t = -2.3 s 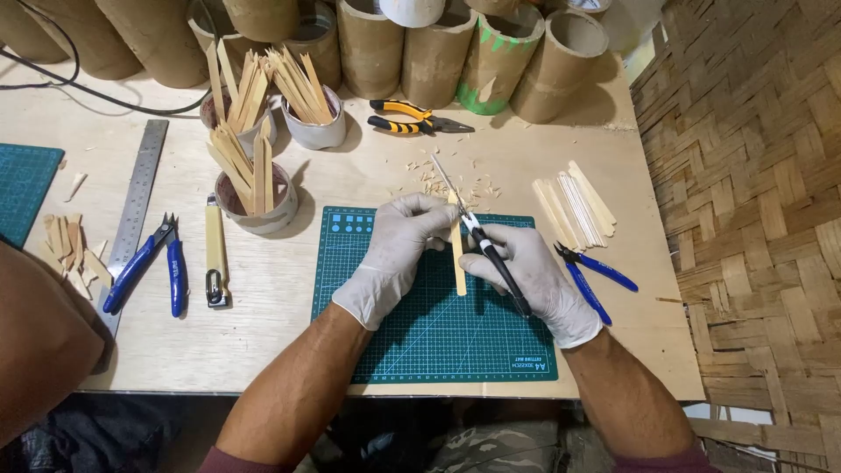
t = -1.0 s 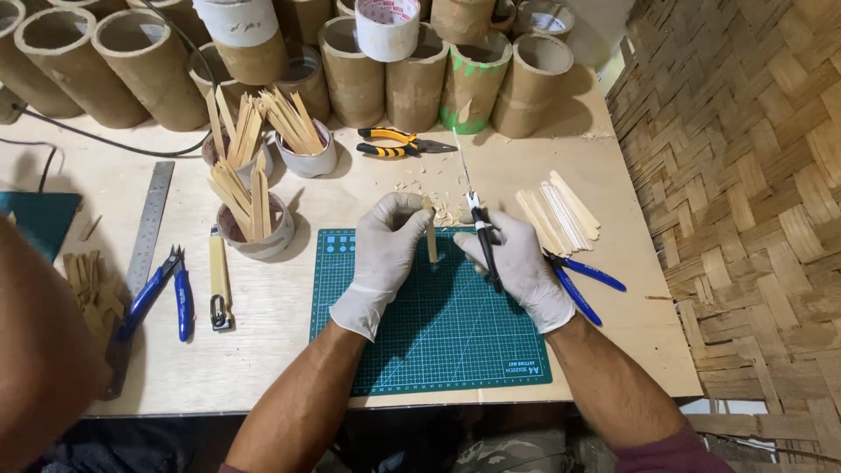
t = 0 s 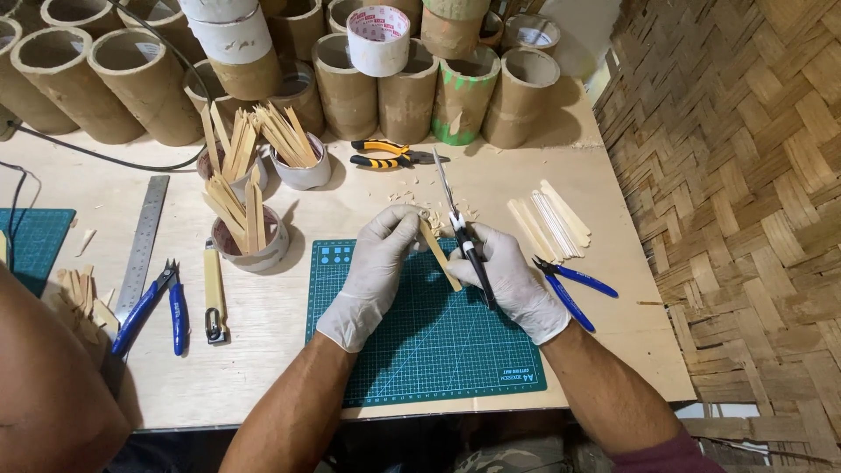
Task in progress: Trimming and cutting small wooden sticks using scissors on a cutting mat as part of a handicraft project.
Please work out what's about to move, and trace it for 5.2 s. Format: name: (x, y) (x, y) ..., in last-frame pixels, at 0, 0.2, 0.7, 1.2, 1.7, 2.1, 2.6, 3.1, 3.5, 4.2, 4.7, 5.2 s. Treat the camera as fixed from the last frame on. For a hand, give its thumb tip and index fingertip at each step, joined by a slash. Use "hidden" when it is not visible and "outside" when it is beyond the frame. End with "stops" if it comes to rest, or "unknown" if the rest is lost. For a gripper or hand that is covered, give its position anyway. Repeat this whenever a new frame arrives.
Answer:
black and white scissors: (461, 231) (463, 230) (463, 232) (469, 221) (476, 216) (478, 217) (535, 182) (576, 189) (567, 198) (564, 179) (483, 213) (466, 235)
flat wooden craft stick: (439, 254) (439, 253) (442, 250) (424, 240) (404, 237) (234, 217) hidden hidden hidden hidden hidden hidden
flat wooden craft stick: hidden hidden hidden hidden hidden hidden hidden hidden hidden (530, 191) (464, 251) (440, 237)
left hand: (418, 213)/(426, 214) (414, 210)/(422, 215) (443, 225)/(440, 212) (427, 220)/(410, 190) (399, 216)/(394, 206) (216, 189)/(204, 179) (347, 213)/(347, 191) (420, 239)/(440, 190) (430, 226)/(448, 198) (457, 233)/(459, 208) (467, 231)/(470, 232) (447, 216)/(442, 207)
right hand: (444, 269)/(443, 236) (446, 267)/(446, 235) (442, 264)/(446, 232) (445, 246)/(456, 217) (456, 241)/(467, 212) (460, 238)/(478, 205) (529, 195)/(539, 179) (572, 202)/(579, 195) (566, 214)/(575, 199) (536, 206)/(548, 179) (446, 246)/(451, 222) (450, 261)/(450, 244)

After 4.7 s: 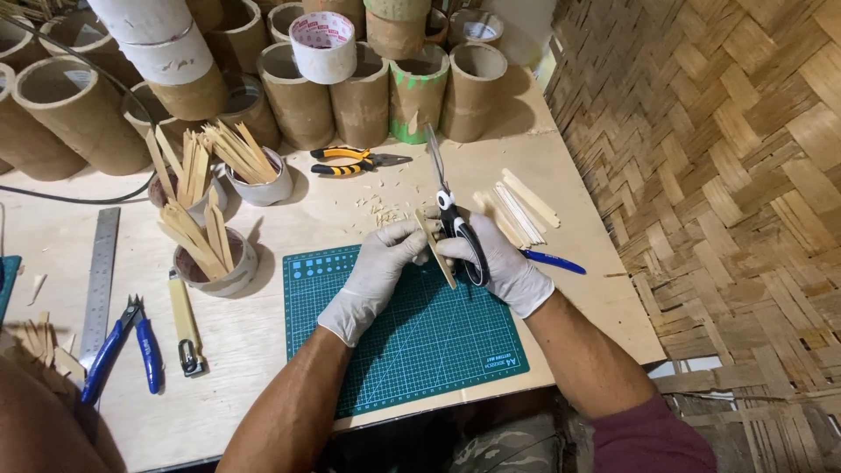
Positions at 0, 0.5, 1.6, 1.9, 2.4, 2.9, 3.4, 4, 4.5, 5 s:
black and white scissors: (448, 212) (435, 234) (426, 240) (426, 241) (425, 243) (421, 248) (425, 238) stops
flat wooden craft stick: (435, 250) (410, 239) (405, 248) (411, 254) (413, 259) (412, 262) (391, 238) (398, 244) (401, 247) (408, 253)
left hand: (436, 230)/(439, 231) (415, 218)/(409, 209) (400, 212)/(403, 216) (408, 222)/(412, 229) (405, 226)/(407, 236) (406, 234)/(408, 242) (384, 212)/(387, 216) (400, 211)/(393, 208) (404, 217)/(397, 217) (409, 222)/(405, 225)
right hand: (416, 248)/(418, 224) (421, 262)/(420, 245) (414, 271)/(413, 255) (413, 272)/(414, 260) (414, 274)/(424, 274) (404, 273)/(422, 279) (411, 269)/(414, 253) (409, 273)/(409, 255) (412, 275)/(411, 264) (411, 272)/(417, 270)

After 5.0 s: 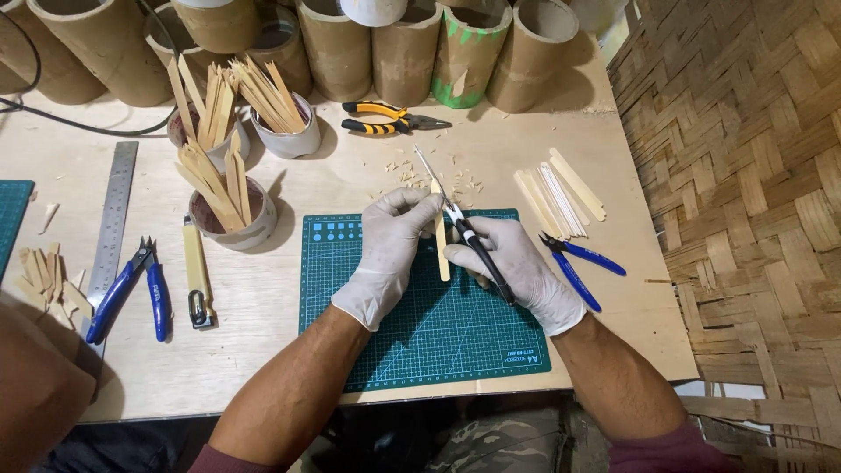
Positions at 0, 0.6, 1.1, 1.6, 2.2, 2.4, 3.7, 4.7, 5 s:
black and white scissors: (461, 222) (453, 227) (458, 216) (469, 208) (458, 218) (455, 218) (488, 198) (584, 162) (591, 165)
flat wooden craft stick: (440, 231) (438, 238) (426, 226) (432, 224) (437, 226) (438, 228) (305, 172) hidden hidden
left hand: (446, 197)/(441, 200) (440, 211)/(434, 212) (432, 191)/(426, 196) (444, 190)/(444, 189) (443, 188)/(439, 192) (443, 191)/(439, 195) (288, 141)/(281, 132) (412, 196)/(416, 182) (411, 196)/(417, 180)
right hand: (443, 253)/(448, 252) (437, 254)/(452, 267) (440, 237)/(450, 250) (455, 231)/(457, 236) (447, 247)/(450, 247) (445, 246)/(445, 246) (467, 218)/(480, 198) (580, 179)/(586, 176) (590, 182)/(595, 173)

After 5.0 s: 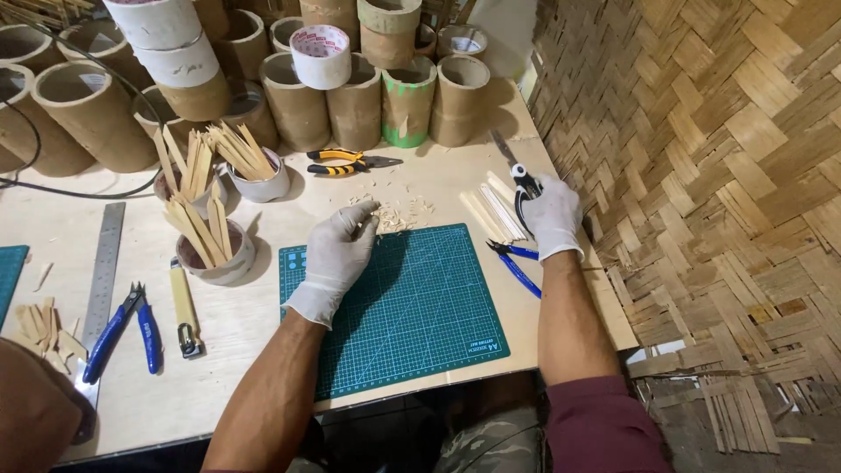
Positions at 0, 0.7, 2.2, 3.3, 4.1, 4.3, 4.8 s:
black and white scissors: (522, 179) (514, 183) (528, 172) (410, 234) stops
flat wooden craft stick: hidden hidden (508, 177) (382, 234) (385, 240) stops
left hand: (373, 217)/(376, 204) (379, 220)/(384, 207) (378, 212)/(382, 187) (387, 205)/(376, 196) (386, 210)/(377, 204) (387, 211)/(378, 206) (386, 210)/(387, 211)
right hand: (523, 192)/(527, 185) (516, 203)/(519, 187) (518, 186)/(530, 181) (398, 268)/(397, 249) (401, 268)/(400, 247) stops

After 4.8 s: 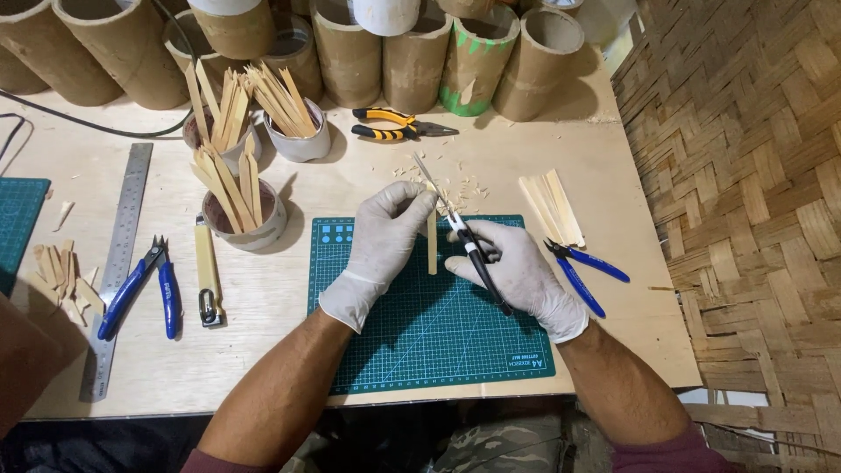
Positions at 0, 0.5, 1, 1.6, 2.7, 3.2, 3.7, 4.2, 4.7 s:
flat wooden craft stick: (432, 230) (441, 245) (441, 249) (439, 251) (428, 228) (433, 231) (433, 233) (439, 236) (445, 244)
left hand: (437, 196)/(437, 197) (445, 206)/(448, 217) (443, 211)/(445, 224) (440, 217)/(437, 227) (433, 197)/(424, 196) (444, 199)/(435, 198) (444, 198)/(437, 199) (445, 203)/(436, 206) (450, 212)/(441, 216)
right hand: (445, 264)/(446, 235) (447, 268)/(446, 246) (447, 268)/(447, 261) (441, 266)/(454, 273) (447, 258)/(448, 240) (444, 266)/(443, 244) (442, 265)/(442, 245) (450, 269)/(446, 252) (452, 268)/(447, 255)

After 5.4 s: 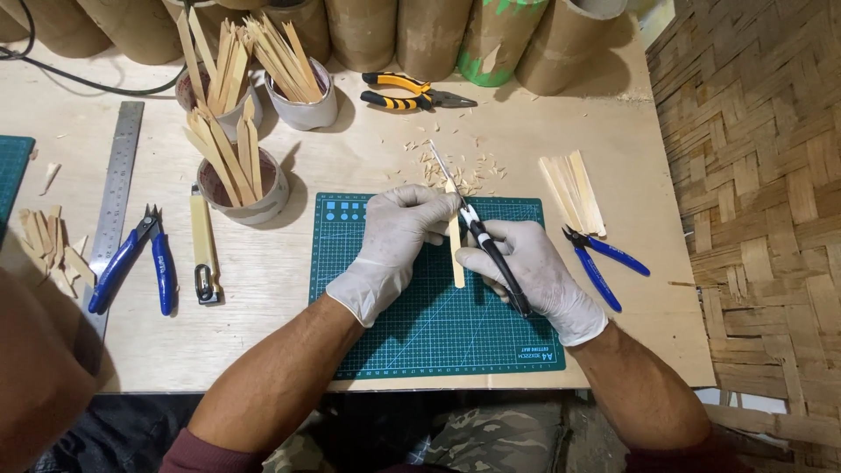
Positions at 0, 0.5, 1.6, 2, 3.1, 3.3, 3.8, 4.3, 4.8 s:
black and white scissors: (473, 222) (470, 221) (476, 208) (448, 231) (439, 283) stops
flat wooden craft stick: (455, 235) (453, 236) (431, 192) (254, 160) hidden hidden hidden hidden hidden
flat wooden craft stick: hidden hidden hidden hidden hidden hidden (577, 185) (591, 181) (596, 174)
left hand: (459, 199)/(449, 206) (456, 203)/(448, 206) (433, 167)/(428, 158) (239, 126)/(231, 124) (438, 179)/(439, 147) (435, 178)/(434, 146) (429, 178)/(430, 151) (436, 183)/(440, 158) (444, 185)/(447, 159)
right hand: (454, 258)/(466, 261) (454, 255)/(458, 251) (459, 249)/(466, 215) (460, 269)/(450, 225) (500, 222)/(541, 187) (605, 166)/(603, 159) (565, 198)/(586, 182) (589, 180)/(592, 183) (600, 173)/(600, 176)

